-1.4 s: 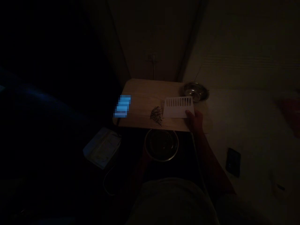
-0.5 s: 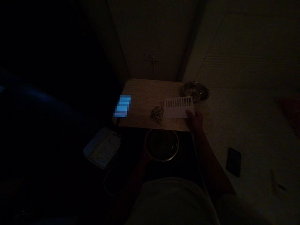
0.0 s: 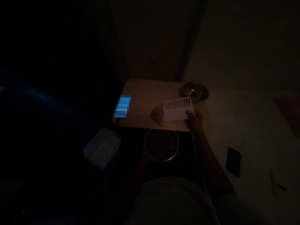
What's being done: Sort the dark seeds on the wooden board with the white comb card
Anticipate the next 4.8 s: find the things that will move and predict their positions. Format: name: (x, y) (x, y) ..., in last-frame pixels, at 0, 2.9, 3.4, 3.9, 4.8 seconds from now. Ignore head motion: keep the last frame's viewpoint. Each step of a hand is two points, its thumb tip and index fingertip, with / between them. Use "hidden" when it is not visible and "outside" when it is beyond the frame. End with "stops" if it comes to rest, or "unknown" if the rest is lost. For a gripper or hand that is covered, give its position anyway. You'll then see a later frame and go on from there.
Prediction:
white comb card: (179, 109) (178, 109) (174, 114) (175, 111) (174, 114)
right hand: (187, 111)/(187, 111) (184, 114)/(186, 111) (181, 116)/(183, 113) stops

